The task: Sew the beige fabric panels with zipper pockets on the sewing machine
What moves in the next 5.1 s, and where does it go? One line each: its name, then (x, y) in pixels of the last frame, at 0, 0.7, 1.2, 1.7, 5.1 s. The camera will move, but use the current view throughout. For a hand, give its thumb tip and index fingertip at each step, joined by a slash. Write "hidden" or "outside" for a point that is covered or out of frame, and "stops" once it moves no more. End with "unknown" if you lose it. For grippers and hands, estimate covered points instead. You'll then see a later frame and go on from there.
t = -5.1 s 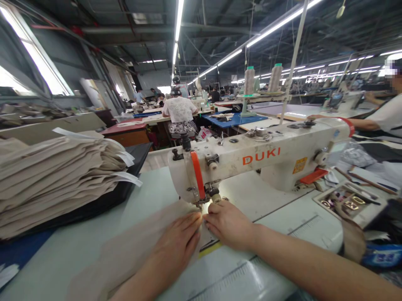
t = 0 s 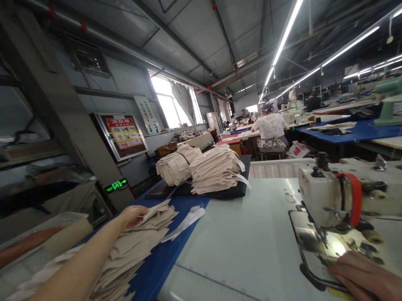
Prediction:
beige fabric panel with zipper: hidden (128, 191) (238, 278) (246, 271) (268, 268)

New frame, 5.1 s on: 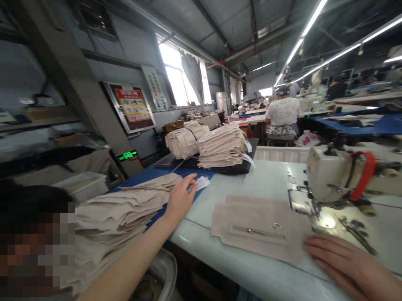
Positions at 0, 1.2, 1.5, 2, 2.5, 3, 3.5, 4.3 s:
beige fabric panel with zipper: (259, 227) (246, 219) (247, 218) (249, 217) (249, 216) (248, 216) (246, 217) (255, 206)
small white label: (199, 181) (263, 202) (286, 210) (284, 212) (282, 213) (282, 212) (279, 212) (289, 201)
left hand: (194, 185)/(197, 178) (284, 221)/(296, 231) (292, 218)/(302, 228) (293, 220)/(303, 229) (290, 221)/(304, 229) (291, 220)/(304, 230) (297, 228)/(306, 229) (311, 224)/(314, 216)
right hand: (319, 265)/(301, 252) (319, 256)/(310, 254) (320, 255)/(312, 255) (320, 257)/(315, 259) (320, 257)/(314, 258) (320, 246)/(314, 248) (314, 237)/(309, 234) (319, 221)/(320, 225)

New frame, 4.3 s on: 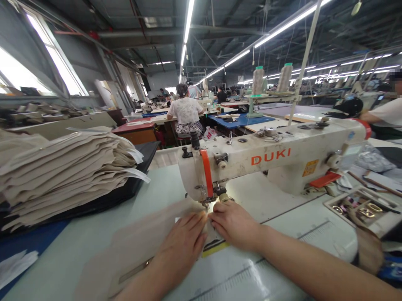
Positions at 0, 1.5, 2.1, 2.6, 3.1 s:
beige fabric panel with zipper: (148, 251) (146, 250) (145, 252) (146, 253) (147, 242)
left hand: (205, 233)/(209, 219) (204, 234)/(209, 219) (203, 232)/(208, 219) (204, 233)/(208, 219) (202, 224)/(206, 214)

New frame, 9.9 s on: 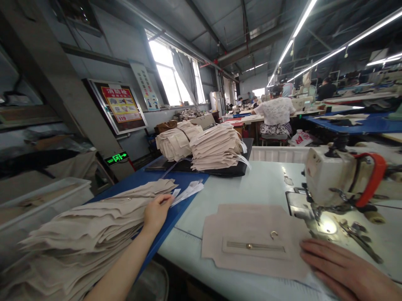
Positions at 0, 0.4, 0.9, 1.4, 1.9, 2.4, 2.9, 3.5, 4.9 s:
beige fabric panel with zipper: (254, 240) (254, 240) (250, 227) (255, 223) (258, 222) (260, 219) (260, 219) (257, 220) (266, 207)
small white label: (175, 193) (196, 189) (288, 224) (289, 219) (290, 215) (286, 219) (283, 217) (280, 217) (289, 207)
left hand: (172, 197)/(172, 199) (196, 197)/(196, 199) (280, 220)/(284, 230) (280, 220)/(295, 229) (298, 222)/(307, 231) (297, 224)/(307, 233) (296, 225)/(307, 235) (298, 229)/(307, 238) (311, 227)/(318, 220)
right hand: (318, 276)/(297, 259) (317, 267)/(298, 258) (322, 266)/(312, 264) (319, 263)/(313, 262) (319, 266)/(312, 261) (318, 266)/(313, 263) (320, 266)/(313, 262) (314, 239)/(311, 238) (323, 226)/(323, 230)

